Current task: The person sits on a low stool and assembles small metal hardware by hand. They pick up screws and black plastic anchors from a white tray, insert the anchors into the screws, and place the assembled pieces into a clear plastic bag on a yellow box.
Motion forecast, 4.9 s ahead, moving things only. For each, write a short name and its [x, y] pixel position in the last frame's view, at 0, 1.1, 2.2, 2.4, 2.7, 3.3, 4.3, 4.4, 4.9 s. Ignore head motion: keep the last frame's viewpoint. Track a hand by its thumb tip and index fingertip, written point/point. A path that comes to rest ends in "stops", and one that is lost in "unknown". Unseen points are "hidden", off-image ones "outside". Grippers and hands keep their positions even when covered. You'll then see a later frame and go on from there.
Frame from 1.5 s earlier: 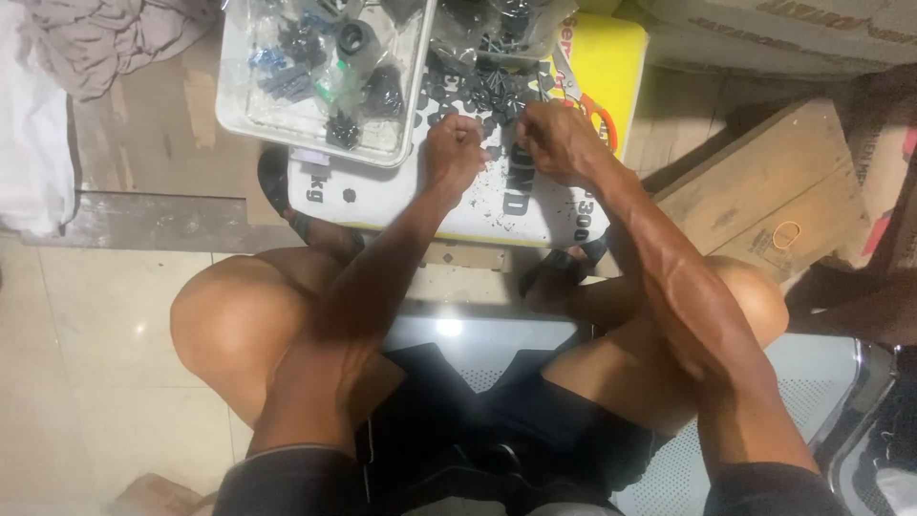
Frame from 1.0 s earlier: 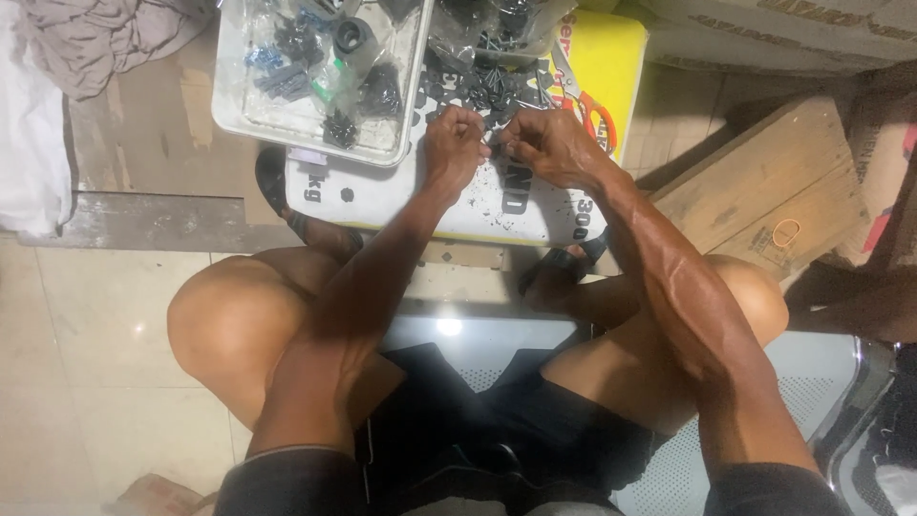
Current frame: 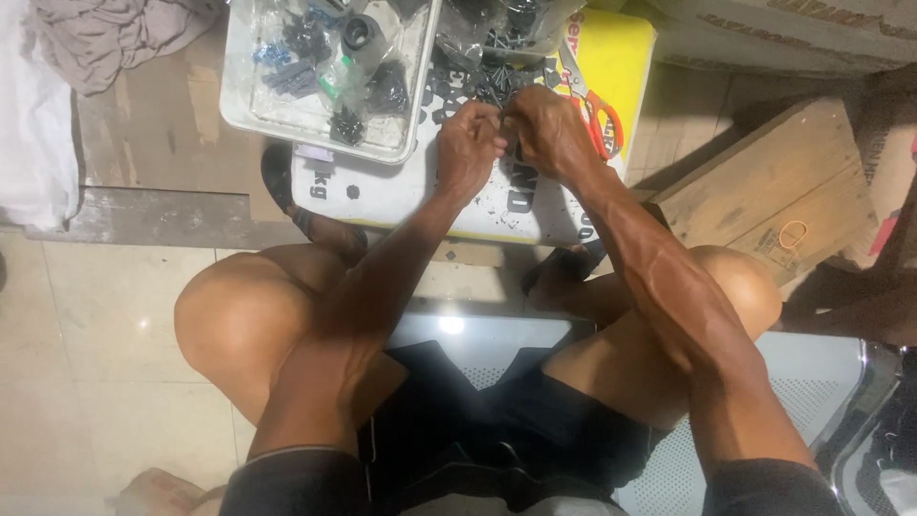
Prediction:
left hand: [497, 118]/[502, 114] [481, 135]/[492, 133] [509, 131]/[514, 133] [474, 122]/[481, 123] [470, 131]/[475, 125] [498, 121]/[494, 122] [516, 94]/[509, 81] [506, 88]/[502, 80] [520, 96]/[529, 98]
right hand: [519, 108]/[514, 124] [541, 154]/[537, 160] [527, 126]/[519, 129] [532, 112]/[531, 117] [524, 128]/[524, 139] [556, 89]/[557, 106] [546, 120]/[528, 102] [539, 122]/[524, 104] [532, 100]/[534, 93]

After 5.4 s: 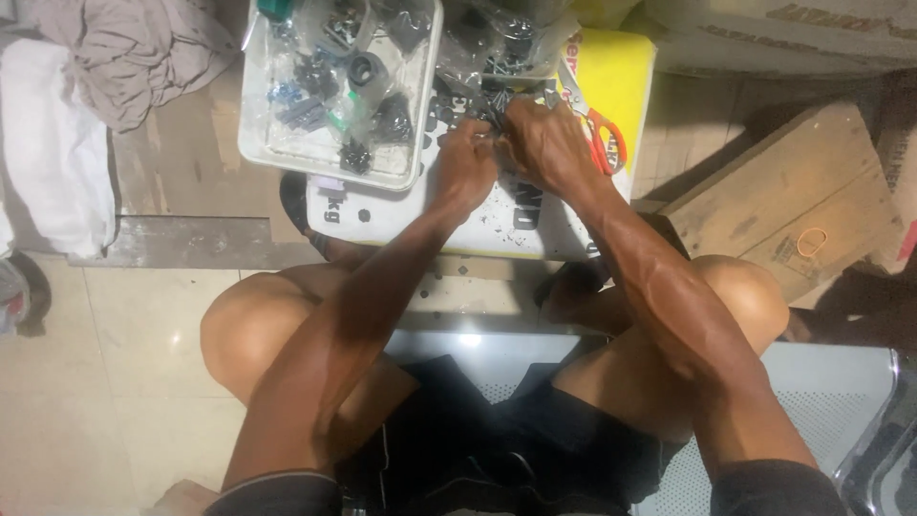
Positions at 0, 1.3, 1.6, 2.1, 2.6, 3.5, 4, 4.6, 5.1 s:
left hand: [486, 147]/[490, 131] [544, 156]/[540, 162] [532, 153]/[517, 148] [509, 123]/[511, 117] [507, 146]/[517, 144] [488, 124]/[468, 134] [478, 139]/[489, 146] [491, 144]/[501, 151] [506, 134]/[514, 138]
right hand: [519, 123]/[518, 134] [583, 104]/[581, 110] [581, 112]/[575, 113] [540, 130]/[541, 141] [529, 149]/[527, 155] [550, 118]/[539, 92] [554, 110]/[560, 100] [551, 111]/[559, 112] [550, 116]/[555, 101]

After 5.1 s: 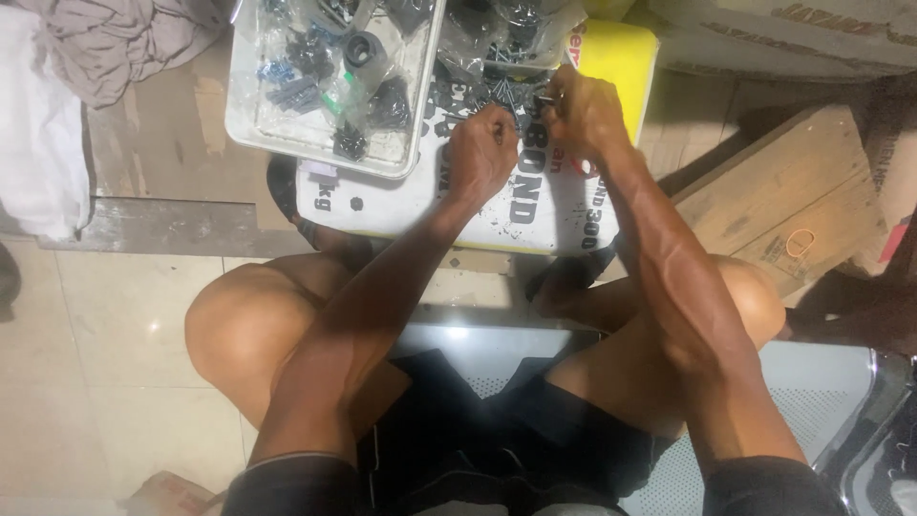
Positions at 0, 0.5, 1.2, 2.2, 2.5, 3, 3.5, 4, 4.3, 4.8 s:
small metal screw: [546, 99] [556, 103] [530, 81] [528, 91] [527, 88] [525, 69] hidden hidden hidden hidden
left hand: [506, 125]/[514, 130] [509, 135]/[515, 140] [510, 78]/[512, 74] [523, 83]/[527, 92] [516, 90]/[525, 89] [511, 68]/[522, 73] [491, 132]/[490, 121] [458, 163]/[462, 159] [461, 200]/[465, 206] [474, 198]/[472, 204]
right hand: [550, 109]/[556, 94] [545, 105]/[548, 131] [550, 80]/[547, 96] [538, 93]/[539, 108] [546, 84]/[540, 102] [532, 86]/[520, 63] [527, 98]/[519, 98] [577, 111]/[571, 124] [556, 107]/[558, 98] [528, 141]/[526, 128]

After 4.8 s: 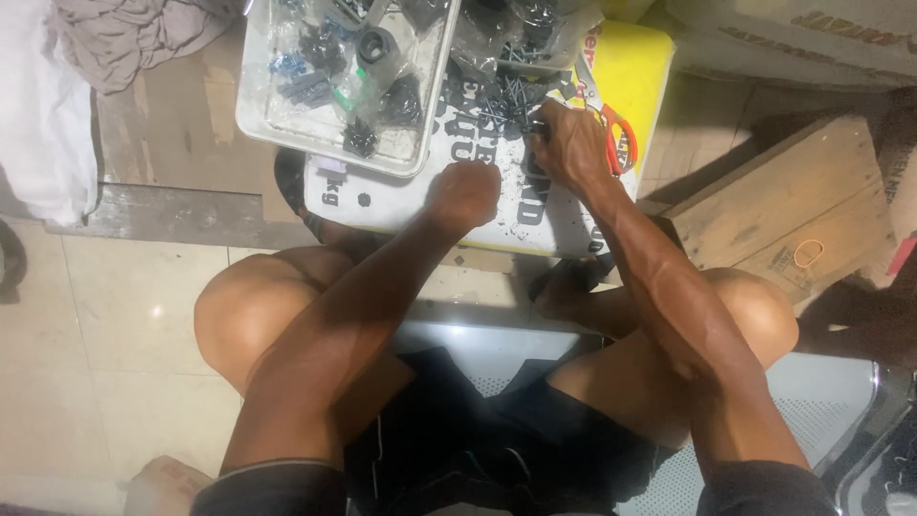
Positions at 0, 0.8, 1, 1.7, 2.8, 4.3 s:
small metal screw: hidden [543, 106] [536, 112] [526, 112] hidden hidden
left hand: [482, 197]/[481, 202] [527, 115]/[530, 115] [526, 108]/[528, 108] [515, 118]/[524, 120] [506, 117]/[514, 124] [528, 88]/[527, 83]
right hand: [539, 141]/[538, 127] [560, 103]/[554, 123] [548, 105]/[548, 122] [535, 117]/[529, 114] [593, 100]/[581, 105] [557, 77]/[555, 94]

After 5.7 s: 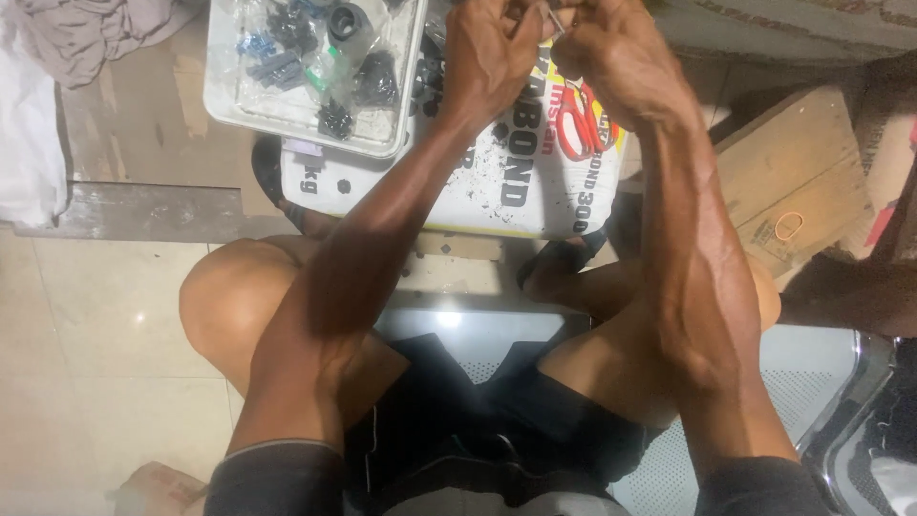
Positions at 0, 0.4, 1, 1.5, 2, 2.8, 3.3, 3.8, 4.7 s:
small metal screw: [555, 22] [551, 53] hidden hidden hidden hidden hidden hidden hidden
small metal screw: hidden hidden hidden hidden [548, 71] [528, 83] [535, 100] hidden hidden
left hand: [533, 2]/[542, 7] [537, 55]/[543, 73] [491, 123]/[478, 117] [501, 75]/[497, 89] [530, 70]/[524, 94] [528, 85]/[531, 49] [527, 105]/[527, 117] [480, 125]/[492, 112] [508, 95]/[502, 124]
right hand: [570, 57]/[552, 22] [560, 51]/[563, 60] [547, 105]/[549, 90] [521, 116]/[528, 119] [569, 56]/[573, 51] [563, 74]/[567, 85] [543, 102]/[544, 107] [589, 120]/[589, 126] [559, 106]/[546, 101]

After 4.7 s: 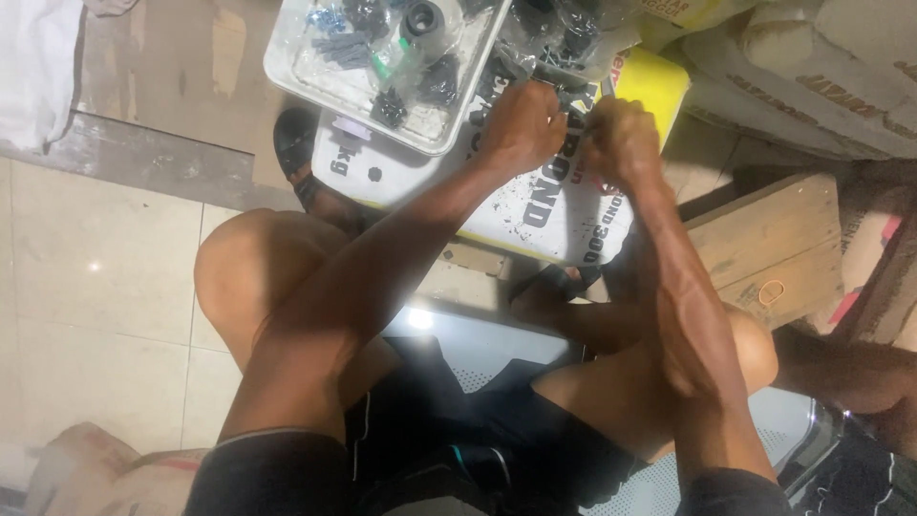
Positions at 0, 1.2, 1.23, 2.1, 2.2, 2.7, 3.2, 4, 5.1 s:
small metal screw: hidden hidden hidden hidden hidden [595, 90] [576, 110] [597, 124] hidden
left hand: [560, 118]/[550, 143] [576, 100]/[580, 111] [568, 100]/[579, 104] [537, 96]/[546, 110] [539, 99]/[548, 113] [594, 83]/[595, 75] [575, 115]/[566, 106] [577, 126]/[574, 124] [569, 126]/[563, 123]
right hand: [600, 138]/[588, 130] [601, 128]/[597, 130] [601, 132]/[598, 133] [574, 125]/[574, 131] [577, 123]/[577, 136] [600, 97]/[602, 106] [573, 115]/[576, 120] [615, 114]/[616, 108] [556, 108]/[552, 115]

